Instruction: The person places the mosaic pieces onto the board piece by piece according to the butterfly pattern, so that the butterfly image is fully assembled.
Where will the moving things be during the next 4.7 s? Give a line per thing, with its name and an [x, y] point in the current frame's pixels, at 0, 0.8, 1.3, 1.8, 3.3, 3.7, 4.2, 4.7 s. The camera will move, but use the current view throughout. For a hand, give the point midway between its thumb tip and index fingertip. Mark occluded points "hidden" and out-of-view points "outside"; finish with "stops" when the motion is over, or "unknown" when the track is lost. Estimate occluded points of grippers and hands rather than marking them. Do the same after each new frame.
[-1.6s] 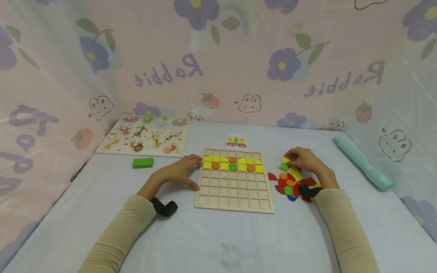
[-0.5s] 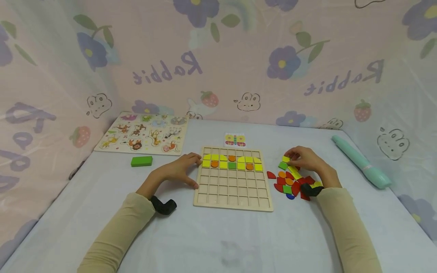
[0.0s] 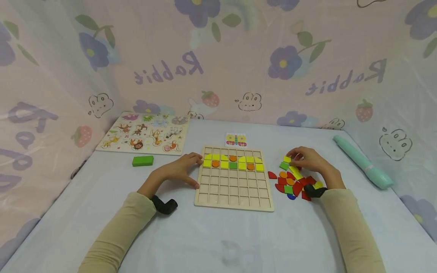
yellow quarter-circle tile: [319, 184] [319, 184] [318, 184] [320, 180] [244, 164] [209, 169] [206, 170] [205, 170]
right hand: [292, 161] [298, 169] [320, 182] [320, 182] [246, 165] [210, 171] [206, 172] [206, 172]

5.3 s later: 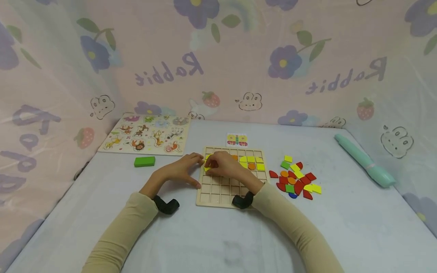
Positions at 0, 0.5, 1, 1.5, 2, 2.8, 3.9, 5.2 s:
right hand: [208, 171] [243, 154] [288, 151] [291, 158] [290, 159] [290, 160] [292, 160] [293, 161]

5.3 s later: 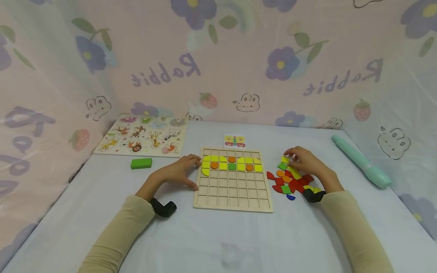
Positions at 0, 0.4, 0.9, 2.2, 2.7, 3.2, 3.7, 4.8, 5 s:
yellow square tile: [285, 160] [278, 153] [219, 169] [214, 173] stops
right hand: [289, 161] [279, 156] [221, 170] [221, 170] [273, 163] [295, 169] stops

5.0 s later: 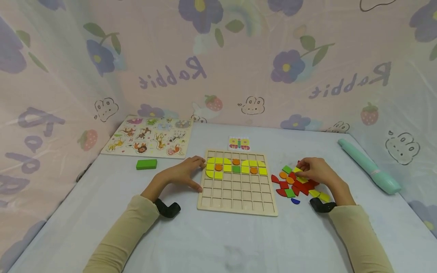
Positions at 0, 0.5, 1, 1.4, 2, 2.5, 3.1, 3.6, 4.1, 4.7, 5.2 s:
yellow square tile: [298, 170] [267, 162] [229, 174] stops
green square tile: [287, 170] [287, 170] [287, 170] [287, 170] [287, 170] [287, 170] [287, 170] [287, 168] [272, 161] [237, 174] [236, 176]
right hand: [300, 172] [268, 164] [230, 176] [228, 178] [228, 177] [233, 173] [290, 167] [289, 170] [274, 163] [238, 176] [237, 178]

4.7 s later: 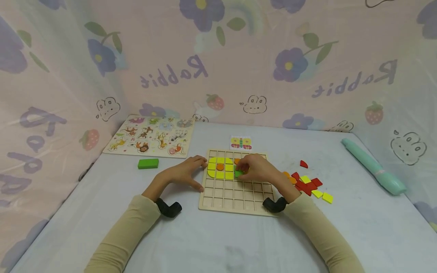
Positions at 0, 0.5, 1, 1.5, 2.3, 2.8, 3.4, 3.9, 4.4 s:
yellow square tile: [305, 179] [305, 179] [305, 179] [305, 179] [304, 176] [304, 175] [304, 175] [295, 170] [252, 174]
right hand: [240, 176] [239, 178] [243, 174] [291, 169] [306, 178] [306, 178] [306, 178] [297, 173] [254, 177]

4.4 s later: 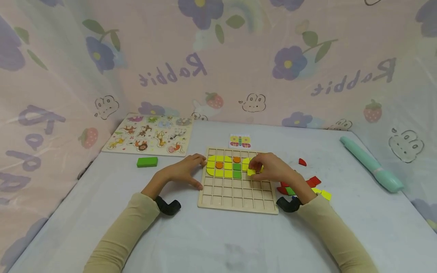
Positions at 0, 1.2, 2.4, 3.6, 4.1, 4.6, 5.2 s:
yellow square tile: [326, 195] [326, 195] [327, 192] [255, 176] stops
right hand: [253, 175] [284, 172] [329, 195] [255, 178] [256, 180] [257, 178] [274, 169]

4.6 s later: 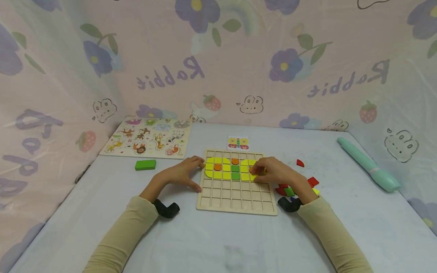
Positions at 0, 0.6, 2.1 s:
right hand: [255, 179] [272, 169] [315, 193]

